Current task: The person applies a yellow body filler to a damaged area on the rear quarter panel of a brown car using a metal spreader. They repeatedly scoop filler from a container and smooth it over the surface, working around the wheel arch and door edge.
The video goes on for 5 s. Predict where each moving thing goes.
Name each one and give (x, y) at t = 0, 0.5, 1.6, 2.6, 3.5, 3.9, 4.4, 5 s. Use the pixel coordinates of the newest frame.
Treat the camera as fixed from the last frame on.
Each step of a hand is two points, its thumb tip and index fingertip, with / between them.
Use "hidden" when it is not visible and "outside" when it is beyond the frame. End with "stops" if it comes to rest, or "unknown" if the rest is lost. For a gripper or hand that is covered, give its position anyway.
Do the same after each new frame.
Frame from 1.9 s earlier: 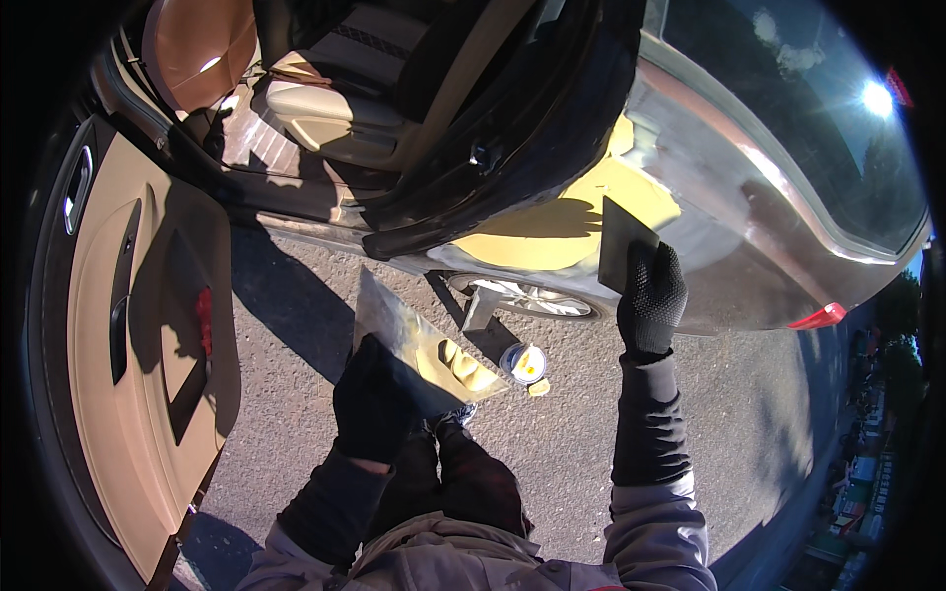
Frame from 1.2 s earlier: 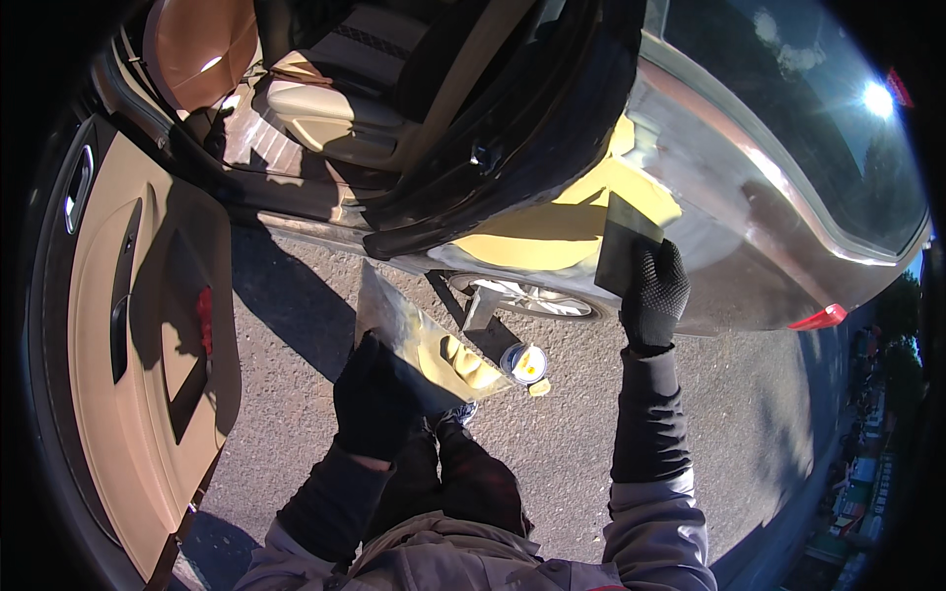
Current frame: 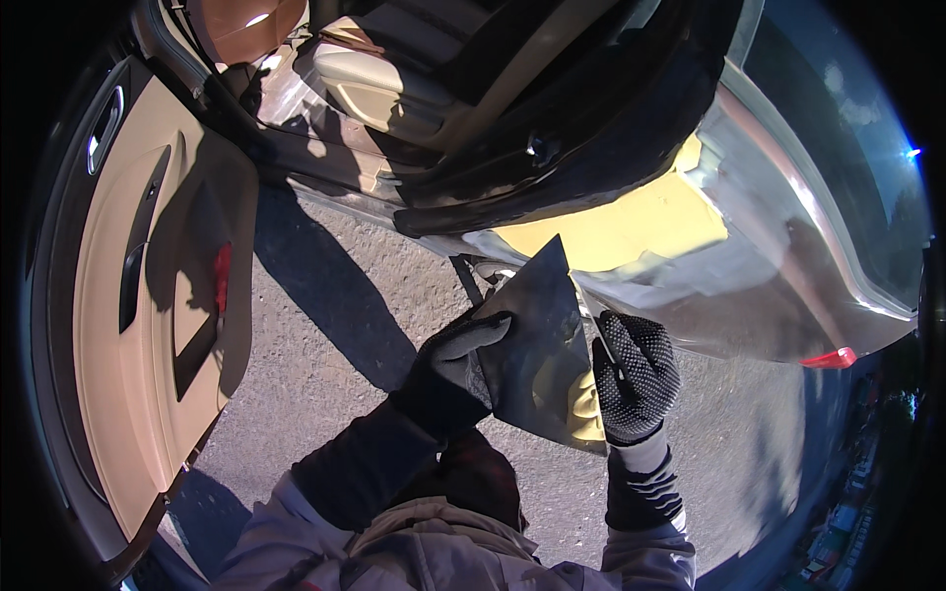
large metal plate with yellow filler: (540, 352) (469, 261) (546, 288) (554, 300) (553, 302) (556, 302) (548, 306) (545, 305)
small metal spreader: (594, 322) (605, 347) (705, 257) (716, 233) (693, 216) (728, 266) (680, 203) (672, 189)
left hand: (484, 325)/(513, 309) (445, 299)/(433, 258) (536, 316)/(523, 298) (545, 332)/(528, 316) (550, 333)/(526, 318) (554, 331)/(529, 314) (552, 335)/(523, 321) (551, 333)/(521, 320)
right hand: (602, 351)/(603, 317) (610, 356)/(612, 347) (703, 266)/(666, 256) (722, 258)/(678, 244) (702, 241)/(658, 229) (729, 289)/(692, 268) (687, 224)/(634, 213) (681, 214)/(633, 200)

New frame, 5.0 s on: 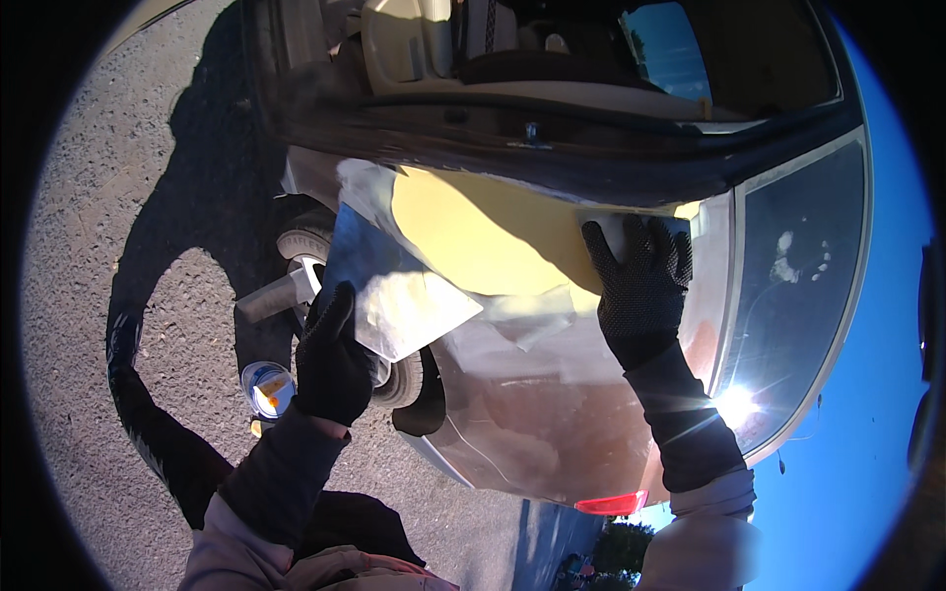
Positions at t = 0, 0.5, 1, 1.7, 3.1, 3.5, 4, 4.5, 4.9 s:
large metal plate with yellow filler: (392, 288) (406, 292) (414, 297) (644, 289) (288, 263) (229, 202) (427, 184) (548, 122) (531, 40)
small metal spreader: (636, 241) (619, 301) (640, 359) (754, 429) (577, 397) (552, 305) (561, 388) (576, 279) (493, 287)
left hand: (369, 332)/(351, 285) (383, 332)/(367, 287) (386, 333)/(374, 284) (605, 218)/(611, 206) (258, 260)/(261, 236) (209, 189)/(218, 175) (413, 83)/(431, 113) (531, 38)/(579, 102) outside/(547, 33)
right hand: (619, 271)/(592, 229) (612, 336)/(588, 302) (626, 383)/(607, 348) (760, 463)/(744, 419) (578, 377)/(601, 378) (521, 283)/(555, 285) (585, 432)/(567, 385) (579, 253)/(591, 218) (520, 302)/(514, 298)

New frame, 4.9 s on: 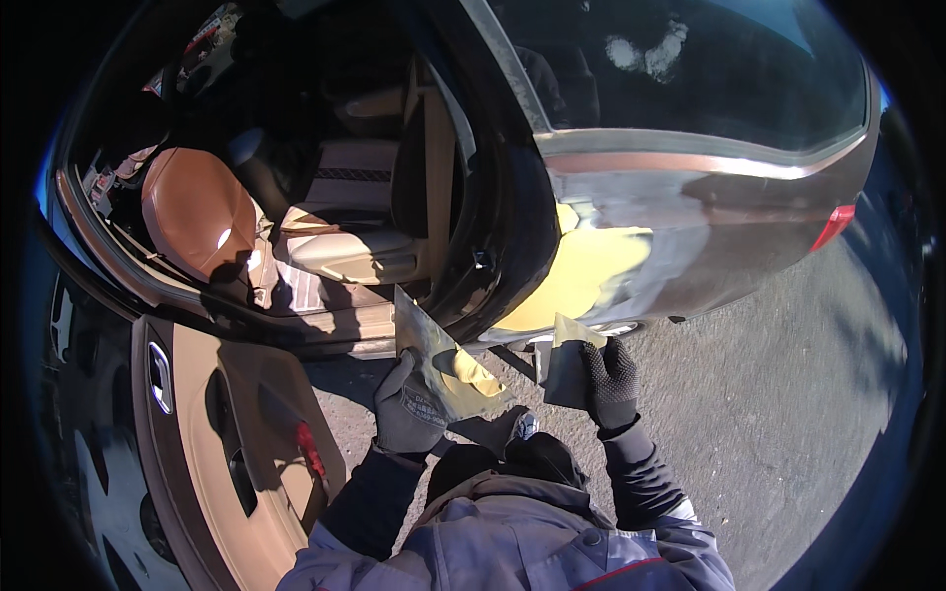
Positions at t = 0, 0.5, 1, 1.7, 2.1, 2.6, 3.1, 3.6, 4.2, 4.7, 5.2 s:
large metal plate with yellow filler: (442, 365) (434, 308) (423, 295) (422, 305) (423, 308) (421, 307) (421, 306) (424, 311) (423, 313) (421, 310) hidden
small metal spreader: (572, 363) (600, 362) (601, 324) (591, 298) (595, 288) (572, 331) (561, 338) (599, 299) (598, 291) (559, 335) (545, 337)
left hand: (405, 356)/(426, 338) (401, 290)/(426, 279) (396, 269)/(421, 263) (395, 278)/(420, 274) (396, 285)/(418, 277) stops
right hand: (586, 352)/(587, 341) (620, 365)/(615, 353) (623, 327)/(627, 313) (599, 303)/(603, 301) (602, 297)/(609, 296) (581, 333)/(587, 333) (570, 332)/(575, 336) (604, 304)/(611, 307) (605, 295)/(611, 298) (566, 332)/(571, 334) (555, 334)/(557, 338)

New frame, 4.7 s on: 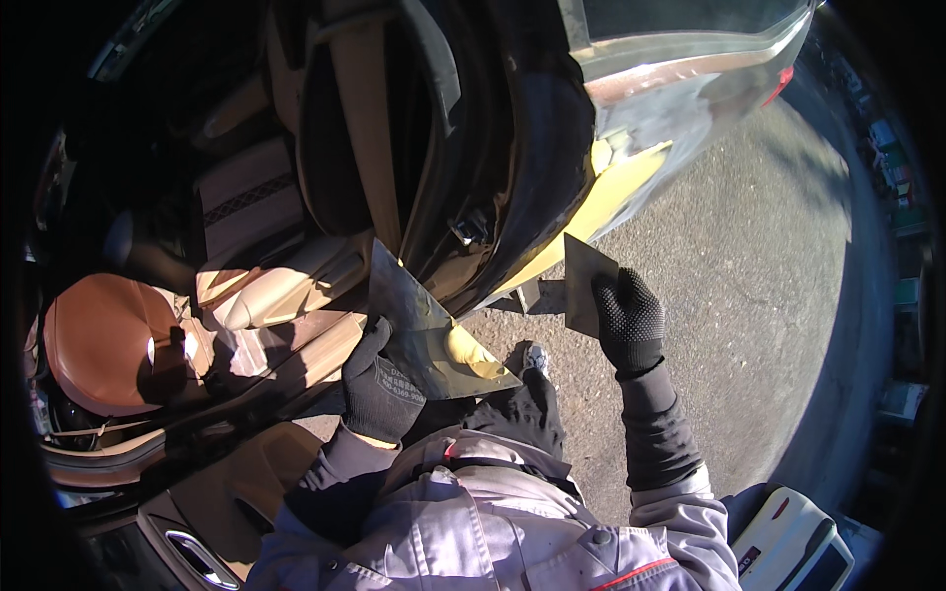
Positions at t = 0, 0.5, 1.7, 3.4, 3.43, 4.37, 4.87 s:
small metal spreader: (590, 285) (566, 289) (579, 282) (597, 265) (598, 265) (622, 250) (633, 224)
right hand: (600, 281)/(601, 279) (577, 282)/(577, 284) (586, 278)/(586, 278) (606, 263)/(608, 257) (607, 263)/(609, 257) (635, 243)/(635, 237) (649, 221)/(648, 209)

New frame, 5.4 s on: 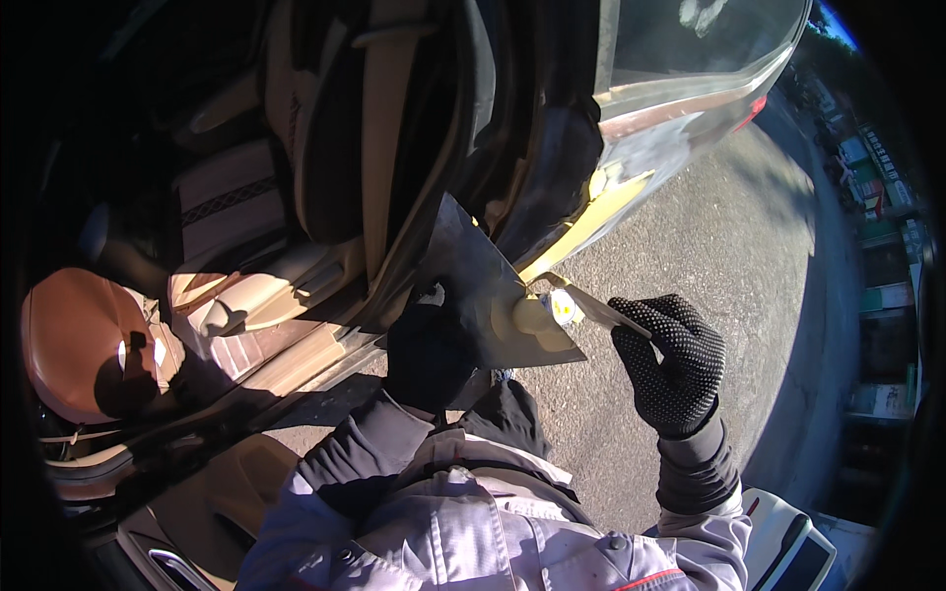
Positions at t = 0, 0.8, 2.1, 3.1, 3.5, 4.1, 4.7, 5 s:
large metal plate with yellow filler: (488, 298) (491, 346) (479, 346) (471, 350) (466, 350) (448, 321) (475, 321) (452, 353)
small metal spreader: (599, 309) (575, 361) (617, 250) (590, 271) (574, 280) (539, 331) (556, 370) (544, 391)
left hand: (448, 317)/(460, 284) (465, 329)/(469, 308) (473, 359)/(463, 323) (465, 358)/(458, 333) (455, 351)/(455, 336) (401, 311)/(421, 294) (424, 310)/(447, 295) (417, 342)/(435, 334)
right hand: (616, 330)/(615, 308) (587, 340)/(582, 328) (632, 251)/(633, 248) (602, 272)/(603, 267) (587, 281)/(585, 275) (554, 350)/(556, 333) (564, 362)/(557, 351) (559, 401)/(549, 382)

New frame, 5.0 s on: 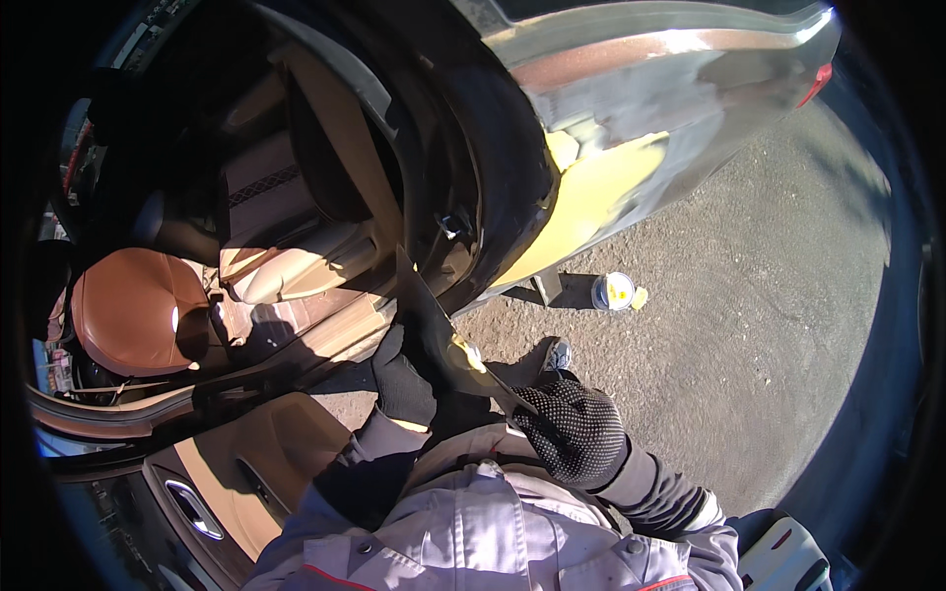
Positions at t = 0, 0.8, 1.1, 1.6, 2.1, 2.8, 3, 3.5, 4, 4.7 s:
large metal plate with yellow filler: (440, 337) (472, 377) (484, 449) (602, 492) (665, 429) (686, 357) (660, 377) (632, 357) (624, 335) (623, 331)
small metal spreader: (510, 393) (629, 360) (603, 410) (700, 440) (769, 419) (747, 309) (745, 341) (790, 55) (634, 99) (601, 111)
left hand: (406, 323)/(424, 316) (437, 396)/(443, 366) (468, 493)/(441, 466) (583, 520)/(571, 513) (631, 470)/(622, 435) (666, 382)/(655, 369) (660, 400)/(625, 404) (638, 398)/(622, 388) (639, 353)/(619, 366) (634, 366)/(618, 364)
right hand: (524, 408)/(520, 384) (650, 350)/(633, 340) (635, 401)/(621, 373) (722, 446)/(723, 407) (780, 419)/(774, 418) (769, 290)/(749, 288) (777, 337)/(757, 327) unknown

